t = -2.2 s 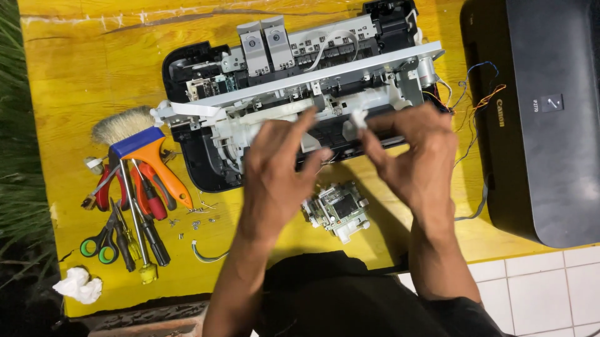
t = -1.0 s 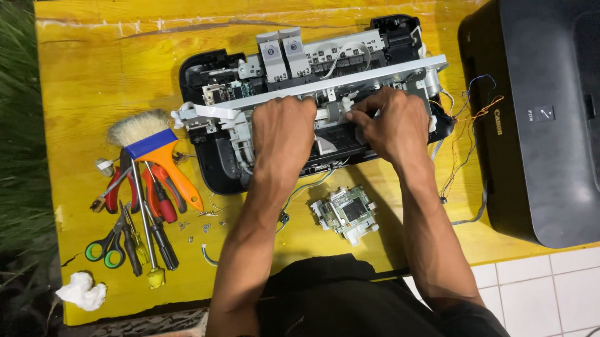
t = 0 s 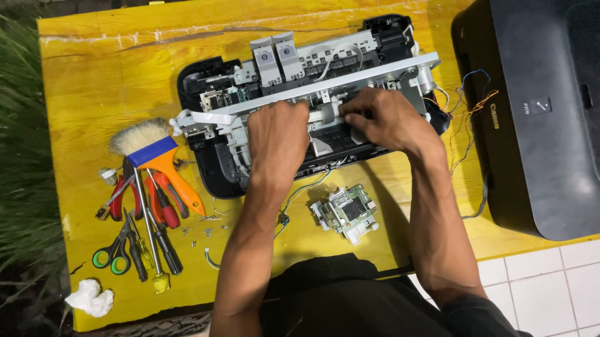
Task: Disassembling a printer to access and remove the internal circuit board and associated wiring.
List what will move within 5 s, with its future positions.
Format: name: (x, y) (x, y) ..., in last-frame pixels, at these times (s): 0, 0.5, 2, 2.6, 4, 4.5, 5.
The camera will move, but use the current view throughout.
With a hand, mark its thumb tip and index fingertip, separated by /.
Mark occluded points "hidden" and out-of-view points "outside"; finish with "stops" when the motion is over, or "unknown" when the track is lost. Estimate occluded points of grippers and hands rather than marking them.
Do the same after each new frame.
left hand: (291, 128)/(299, 119) (294, 130)/(296, 118) (324, 117)/(327, 68) (330, 107)/(343, 70) (302, 107)/(322, 76) (306, 109)/(323, 78) (311, 112)/(322, 76)
right hand: (348, 120)/(340, 115) (349, 120)/(341, 113) (349, 94)/(356, 70) (347, 93)/(355, 71) (344, 93)/(350, 70) (347, 91)/(351, 74) (347, 91)/(354, 73)

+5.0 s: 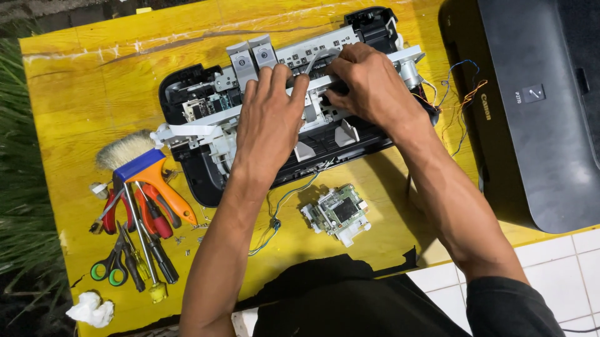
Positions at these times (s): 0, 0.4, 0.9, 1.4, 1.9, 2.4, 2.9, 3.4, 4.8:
left hand: (293, 116)/(299, 78) (300, 118)/(300, 81) (297, 117)/(299, 79) (296, 116)/(297, 77) (265, 113)/(293, 77) (279, 123)/(294, 79) (271, 110)/(297, 84) (251, 119)/(286, 83) (284, 142)/(274, 116)
right hand: (328, 92)/(334, 73) (332, 89)/(345, 80) (328, 97)/(328, 71) (322, 106)/(330, 77) (320, 106)/(325, 73) (340, 95)/(316, 65) (338, 93)/(316, 69) (335, 92)/(317, 70) (382, 92)/(363, 58)

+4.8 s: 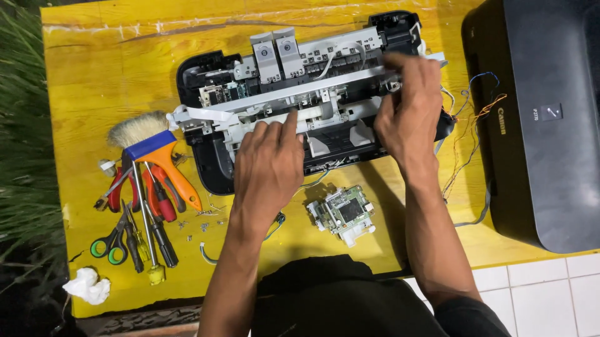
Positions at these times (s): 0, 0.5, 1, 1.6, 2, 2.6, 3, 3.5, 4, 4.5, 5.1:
left hand: (300, 138)/(292, 111) (296, 138)/(288, 134) (296, 139)/(289, 134) (296, 138)/(293, 126) (298, 136)/(290, 118) (298, 136)/(288, 118) (296, 135)/(290, 131) (297, 136)/(294, 133) (343, 241)/(333, 213) (333, 226)/(330, 201) (315, 222)/(310, 194)
right hand: (402, 97)/(388, 61) (393, 100)/(379, 60) (351, 115)/(324, 94) (352, 116)/(347, 119) (362, 111)/(347, 109) (315, 149)/(331, 135) (314, 145)/(321, 116) (314, 143)/(329, 130) (367, 229)/(369, 196) (338, 250)/(356, 197) (327, 245)/(352, 188)

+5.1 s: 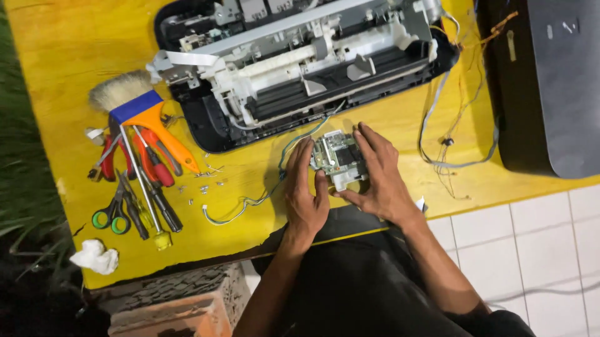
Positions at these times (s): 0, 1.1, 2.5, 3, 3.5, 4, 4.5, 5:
green circuit board with metal bracket: (338, 158) (334, 169) (337, 178) (340, 179) (340, 181) (347, 179) (345, 172) (340, 168)
left hand: (318, 170)/(311, 141) (363, 192)/(323, 157) (301, 160)/(342, 155) (314, 158)/(339, 159) (317, 162)/(339, 163) (351, 211)/(344, 157) (365, 183)/(352, 163) (361, 179)/(356, 173)
right hand: (332, 195)/(354, 131) (349, 176)/(353, 170) (352, 166)/(354, 134) (353, 151)/(351, 147) (347, 152)/(346, 151) (361, 166)/(356, 151) (365, 161)/(359, 157) (361, 158)/(354, 156)

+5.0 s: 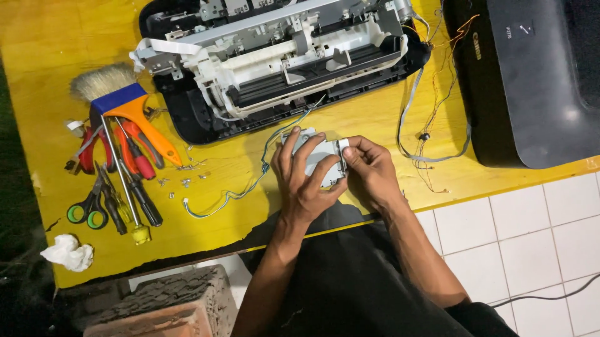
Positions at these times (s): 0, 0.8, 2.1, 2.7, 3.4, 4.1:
green circuit board with metal bracket: (323, 159) (315, 165) (313, 169) (325, 168) (319, 157) (325, 156)
left hand: (343, 168)/(338, 161) (305, 158)/(321, 134) (284, 155)/(312, 145) (340, 191)/(329, 147) (333, 163)/(320, 132) (313, 170)/(326, 164)
right hand: (343, 149)/(336, 147) (327, 176)/(326, 150) (322, 169)/(324, 138) (334, 163)/(328, 137) (333, 168)/(337, 140) (347, 155)/(348, 136)

